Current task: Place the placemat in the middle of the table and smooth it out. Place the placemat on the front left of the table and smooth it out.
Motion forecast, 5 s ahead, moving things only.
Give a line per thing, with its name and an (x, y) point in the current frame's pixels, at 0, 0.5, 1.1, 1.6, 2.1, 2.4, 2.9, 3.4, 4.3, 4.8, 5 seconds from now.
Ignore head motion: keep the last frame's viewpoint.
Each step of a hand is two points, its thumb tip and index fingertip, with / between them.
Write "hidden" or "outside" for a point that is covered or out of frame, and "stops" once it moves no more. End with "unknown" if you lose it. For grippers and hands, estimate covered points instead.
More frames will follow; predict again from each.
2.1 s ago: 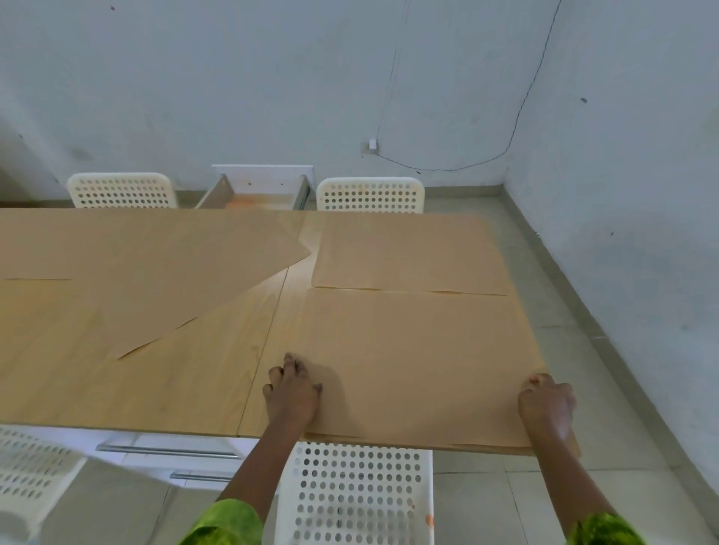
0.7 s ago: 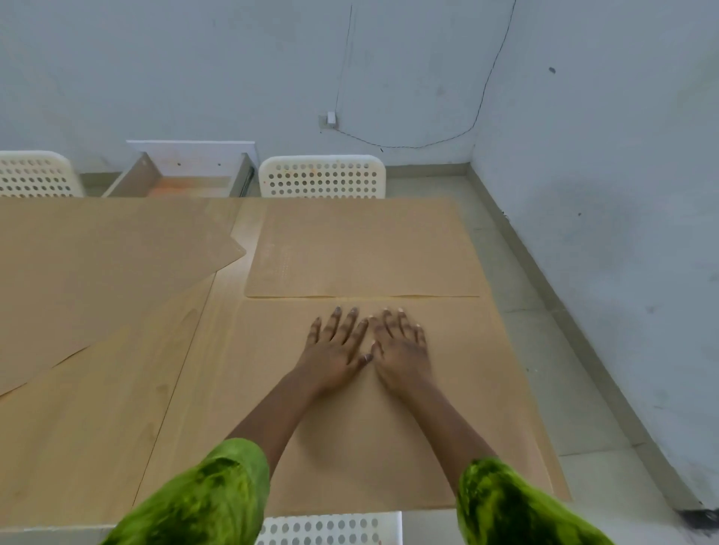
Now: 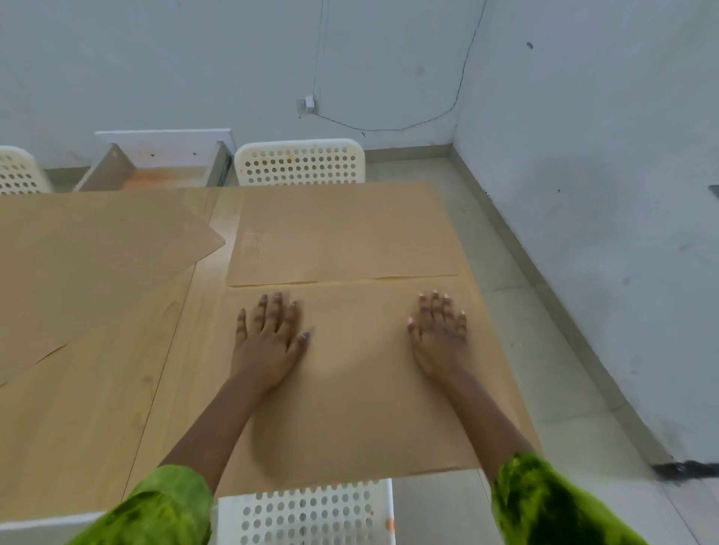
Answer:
tan rectangular placemat: (79, 267) (79, 267) (79, 267) (79, 267) (79, 267) (79, 267) (73, 280) (76, 277) (41, 288) outside outside
left hand: (307, 328)/(293, 295) (324, 404)/(314, 364) (287, 398)/(268, 359) (84, 513)/(104, 482) outside outside outside outside outside outside outside
right hand: (412, 318)/(425, 295) (388, 406)/(397, 361) (448, 395)/(458, 358) (251, 469)/(240, 480) outside outside (17, 323)/(29, 314) (33, 311)/(63, 283) (129, 228)/(154, 226) outside outside

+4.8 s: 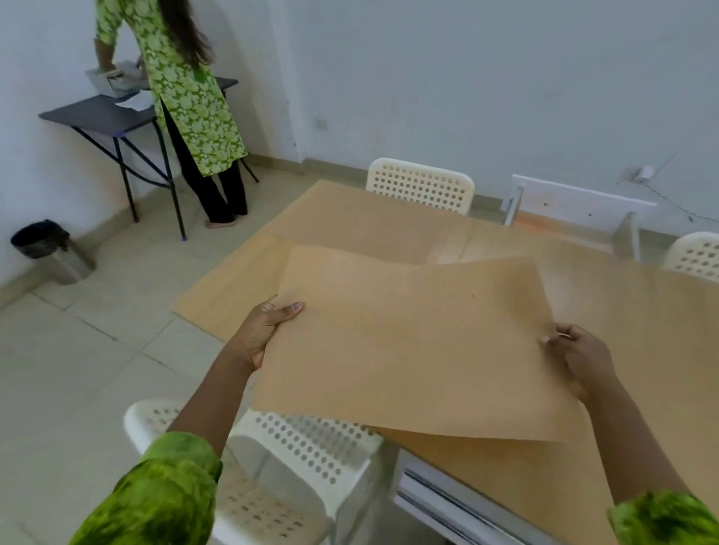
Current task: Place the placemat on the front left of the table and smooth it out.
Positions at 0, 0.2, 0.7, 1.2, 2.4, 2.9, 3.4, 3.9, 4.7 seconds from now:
tan rectangular placemat: (413, 343) (358, 344) (302, 334) (297, 314) (301, 306) (298, 304) stops
left hand: (304, 308)/(311, 305) (235, 316)/(240, 289) (211, 301)/(208, 277) (221, 291)/(223, 268) (232, 291)/(234, 266) (230, 290)/(234, 268) (316, 273)/(327, 259) (280, 260)/(296, 251) (253, 294)/(266, 280)
right hand: (539, 342)/(538, 330) (477, 354)/(479, 343) (402, 359)/(405, 351) (374, 345)/(395, 336) (382, 347)/(405, 336) (379, 345)/(399, 337) (321, 273)/(336, 262) (376, 288)/(401, 279) (315, 322)/(353, 314)

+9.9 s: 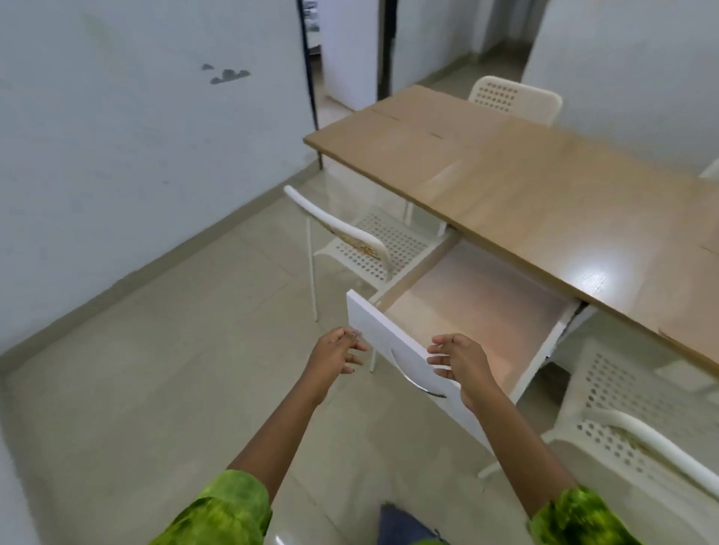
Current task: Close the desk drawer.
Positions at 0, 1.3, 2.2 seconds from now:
white drawer with metal handle: (461, 326) (458, 331) (491, 292)
left hand: (353, 332)/(363, 337) (381, 281)/(379, 301) (449, 228)/(444, 244)
right hand: (446, 349)/(434, 345) (489, 377)/(467, 380) (558, 295)/(528, 302)

